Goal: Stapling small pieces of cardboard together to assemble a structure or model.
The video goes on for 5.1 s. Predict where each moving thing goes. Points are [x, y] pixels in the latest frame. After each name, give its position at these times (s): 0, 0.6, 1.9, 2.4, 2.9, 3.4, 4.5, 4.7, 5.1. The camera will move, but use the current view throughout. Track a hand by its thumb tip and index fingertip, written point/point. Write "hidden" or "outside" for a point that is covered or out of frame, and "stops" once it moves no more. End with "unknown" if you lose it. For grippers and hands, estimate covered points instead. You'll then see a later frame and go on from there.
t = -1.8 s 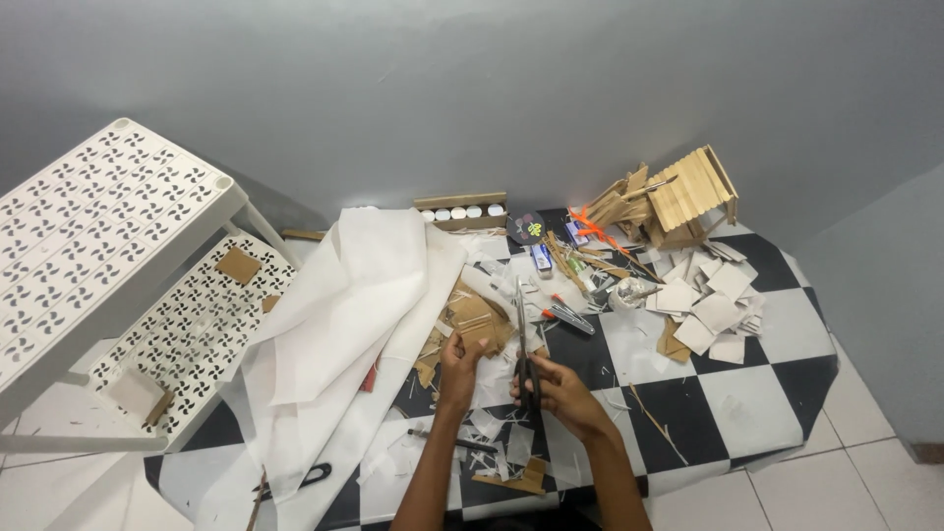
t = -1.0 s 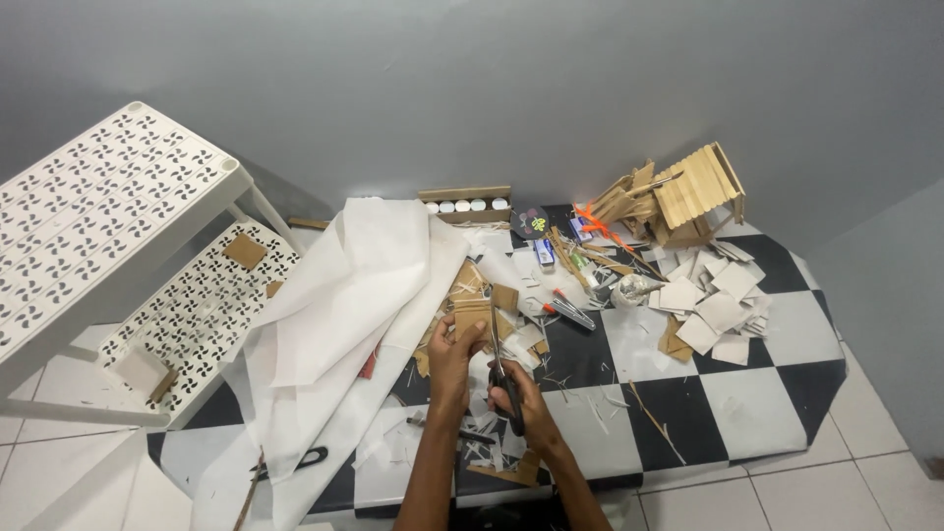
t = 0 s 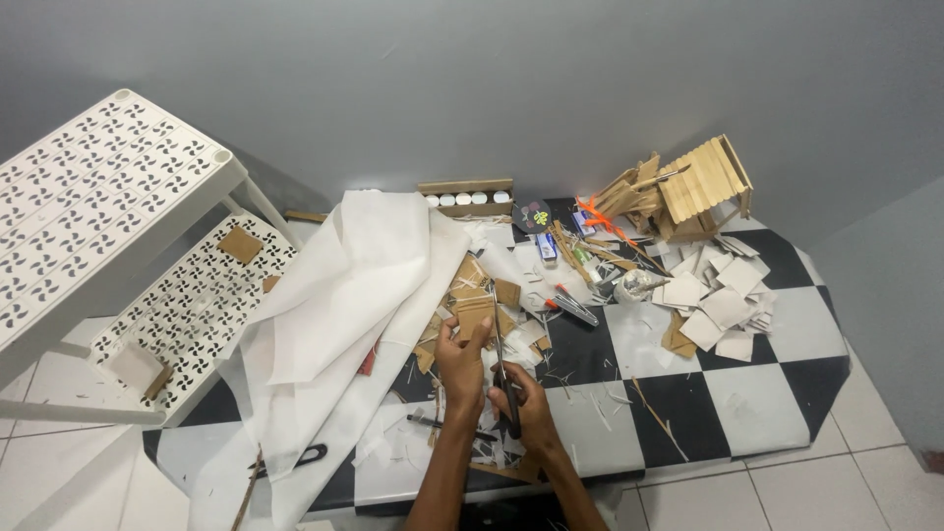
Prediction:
large black-handled scissors: [503, 369] [507, 366] [510, 361] [506, 361] [511, 361] [515, 359] [523, 346] stops
small cardboard square with a white face: [475, 317] [484, 321] [469, 300] [477, 304] [482, 305] [487, 303] [496, 311] [496, 314] [502, 315]
left hand: [486, 324]/[469, 317] [493, 329]/[478, 320] [478, 304]/[476, 297] [490, 315]/[487, 309] [497, 317]/[479, 309] [499, 312]/[495, 313] [507, 323]/[502, 318] [507, 326]/[483, 320] [512, 329]/[507, 323]
right hand: [489, 392]/[492, 368] [490, 387]/[494, 369] [500, 392]/[497, 366] [495, 387]/[494, 361] [498, 384]/[496, 366] [498, 381]/[502, 364] [507, 361]/[505, 345] stops

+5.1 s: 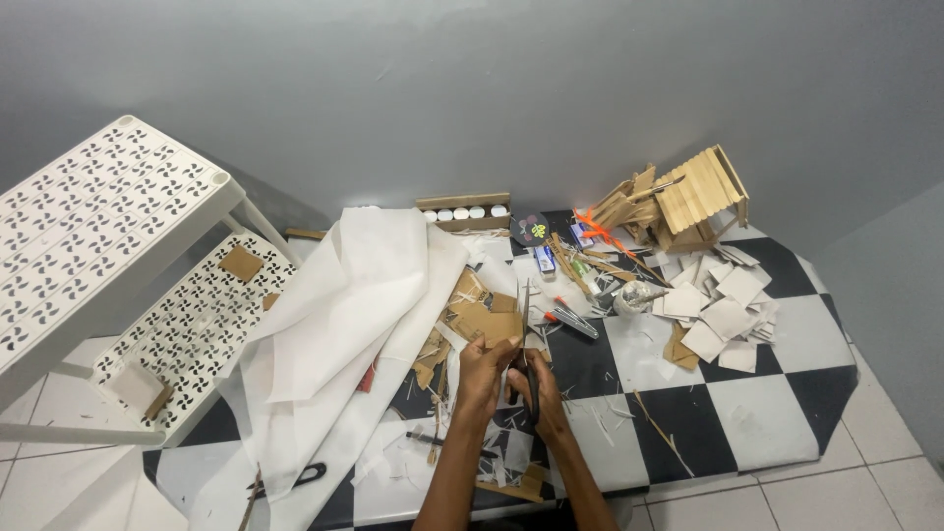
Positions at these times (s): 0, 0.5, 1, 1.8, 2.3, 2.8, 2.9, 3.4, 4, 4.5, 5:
large black-handled scissors: [525, 358] [524, 359] [539, 354] [547, 319] [565, 297] stops
small cardboard square with a white face: [501, 327] [502, 329] [492, 328] [457, 323] [452, 330] [450, 330] [453, 330] [470, 327] [476, 319] [483, 314] [488, 314]
small translucent white paper sheet: hidden [500, 278] [500, 278] [500, 278] [500, 278] [495, 287] [489, 286] [492, 326] [499, 319] [503, 314] [507, 315]
left hand: [511, 341]/[506, 335] [513, 341]/[508, 337] [507, 337]/[499, 328] [452, 342]/[447, 310] [460, 341]/[444, 315] [457, 339]/[448, 318] [455, 339]/[446, 317] [461, 335]/[446, 311] [476, 329]/[452, 306] [472, 326]/[468, 312] [474, 324]/[466, 314]
right hand: [509, 372]/[507, 358] [510, 373]/[508, 362] [519, 362]/[536, 351] [552, 345]/[564, 320] [521, 320]/[542, 311] [517, 287]/[515, 297] [516, 295]/[519, 306] [522, 326]/[533, 329] [531, 324]/[534, 327] stops

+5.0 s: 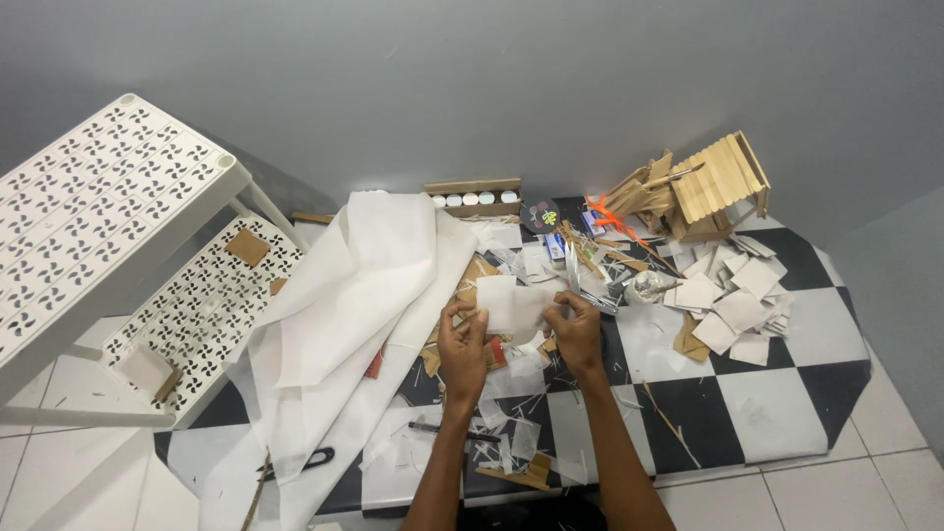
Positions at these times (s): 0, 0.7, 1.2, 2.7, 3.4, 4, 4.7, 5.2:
large black-handled scissors: [575, 286] [575, 286] [575, 286] [570, 306] [518, 374] [517, 376] [521, 347] [521, 346]
small translucent white paper sheet: [515, 305] [520, 306] [523, 304] [505, 264] [485, 267] [480, 266] [490, 279] [491, 281]
left hand: [481, 314]/[473, 303] [494, 317]/[492, 300] [497, 320]/[495, 301] [495, 280]/[483, 264] [477, 294]/[463, 278] [474, 295]/[459, 280] [495, 304]/[479, 285] [496, 308]/[482, 287]
right hand: [543, 312]/[546, 316] [548, 308]/[553, 310] [554, 308]/[558, 312] [561, 341]/[577, 326] [527, 417]/[508, 382] [513, 409]/[507, 368] [512, 377]/[512, 342] [513, 376]/[513, 343]

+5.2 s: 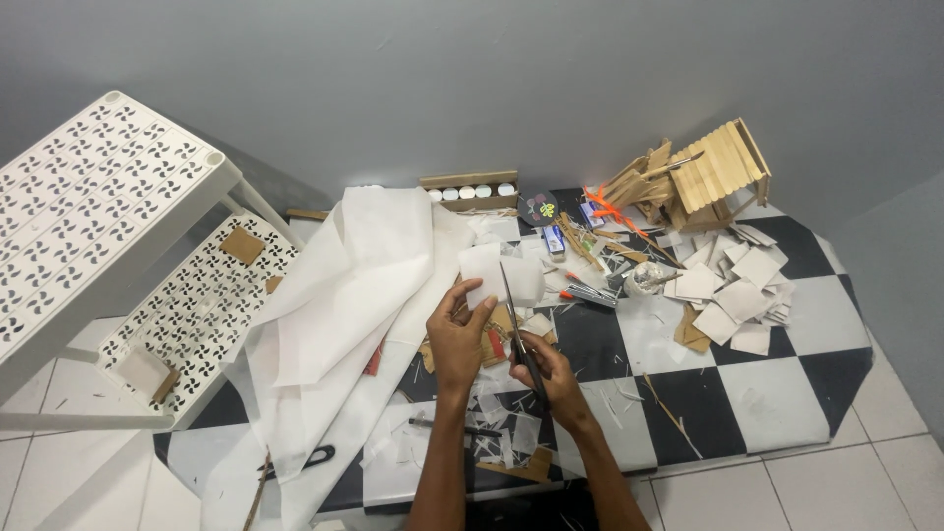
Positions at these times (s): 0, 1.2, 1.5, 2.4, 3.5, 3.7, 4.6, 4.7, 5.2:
large black-handled scissors: [521, 339] [524, 334] [522, 334] [525, 331] [550, 339] stops
small translucent white paper sheet: [488, 274] [496, 277] [493, 277] [499, 280] [491, 304] [492, 303] [496, 303] [497, 302] [503, 313]
left hand: [494, 301]/[479, 281] [501, 305]/[487, 281] [501, 304]/[485, 280] [507, 312]/[494, 287] [469, 320]/[489, 288] [471, 320]/[491, 287] [477, 318]/[498, 282] [476, 318]/[496, 283] [480, 329]/[502, 292]
right hand: [512, 369]/[512, 336] [516, 358]/[514, 332] [514, 360]/[514, 335] [510, 350]/[516, 329] [549, 371]/[543, 333] stops

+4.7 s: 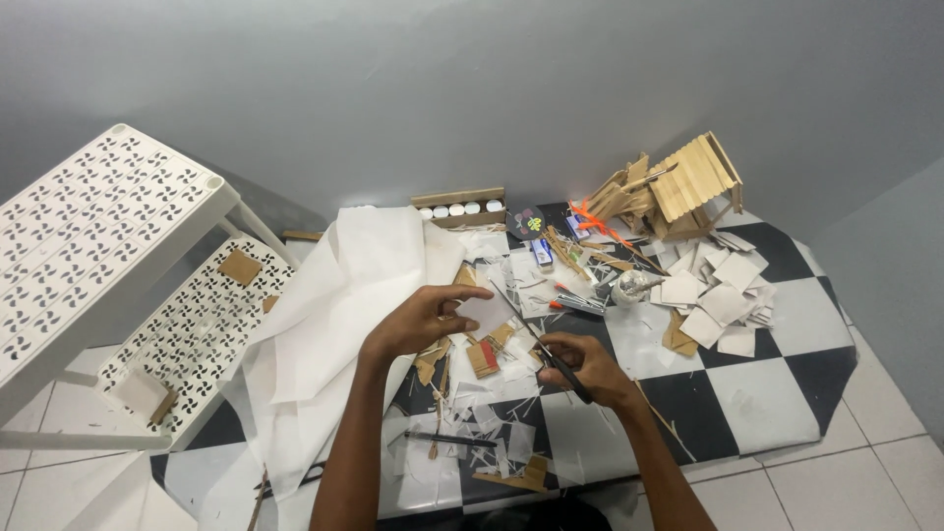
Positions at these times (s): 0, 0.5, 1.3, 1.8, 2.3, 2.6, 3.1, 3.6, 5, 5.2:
large black-handled scissors: [541, 345] [539, 345] [537, 346] [544, 340] [535, 363] [523, 358] [524, 343] [522, 334] [525, 351] [525, 351]
small translucent white paper sheet: [488, 313] [494, 322] [494, 335] [485, 334] [483, 343] [485, 348] [482, 334] [475, 307] [491, 321] [494, 326]
left hand: [469, 329]/[487, 294] [473, 339]/[492, 303] [478, 352]/[497, 317] [470, 352]/[483, 317] [468, 358]/[483, 323] [472, 362]/[489, 326] [465, 351]/[477, 316] [480, 328]/[468, 292] [484, 320]/[473, 281] [485, 327]/[473, 301]
right hand: [541, 377]/[536, 344] [536, 375]/[532, 345] [531, 375]/[530, 346] [540, 364]/[535, 339] [541, 389]/[528, 365] [524, 385]/[518, 359] [514, 366]/[520, 342] [533, 351]/[527, 328] [505, 323]/[502, 323] [511, 326]/[507, 327]

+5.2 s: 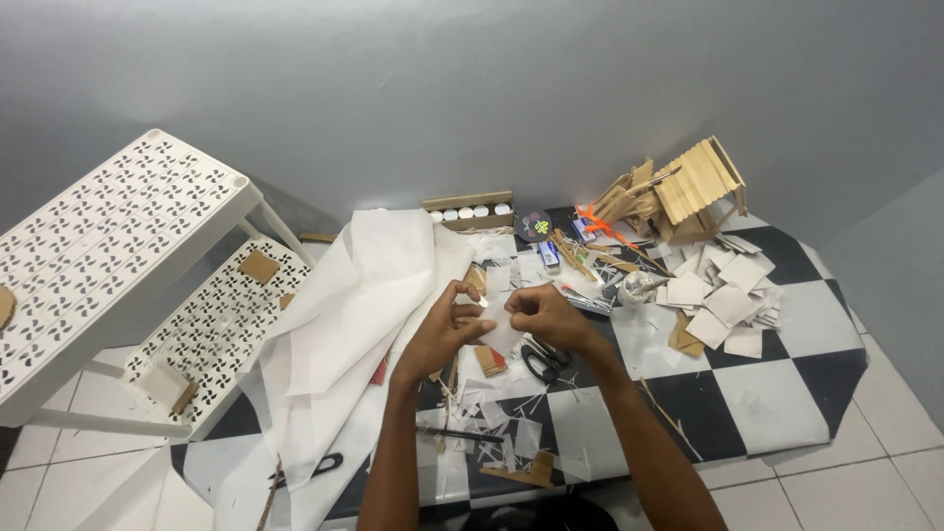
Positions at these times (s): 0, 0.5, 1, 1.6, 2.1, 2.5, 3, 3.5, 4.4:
large black-handled scissors: [531, 345] [531, 345] [531, 345] [531, 345] [531, 345] [522, 337] [539, 342] [513, 336] [511, 337]
small translucent white paper sheet: [499, 323] [498, 331] [494, 310] [497, 309] [497, 305] [461, 215] [477, 279] [476, 289] [473, 289]
left hand: [490, 324]/[478, 299] [491, 338]/[497, 328] [481, 320]/[485, 304] [488, 320]/[492, 303] [499, 322]/[495, 289] [463, 228]/[455, 200] [476, 295]/[463, 268] [474, 304]/[459, 278] [474, 305]/[459, 280]
right hand: [516, 323]/[512, 324] [513, 327]/[510, 326] [502, 317]/[504, 311] [508, 314]/[509, 308] [511, 309]/[510, 302] [545, 353]/[538, 330] [549, 351]/[539, 334] [509, 368]/[507, 335] [500, 364]/[499, 334]

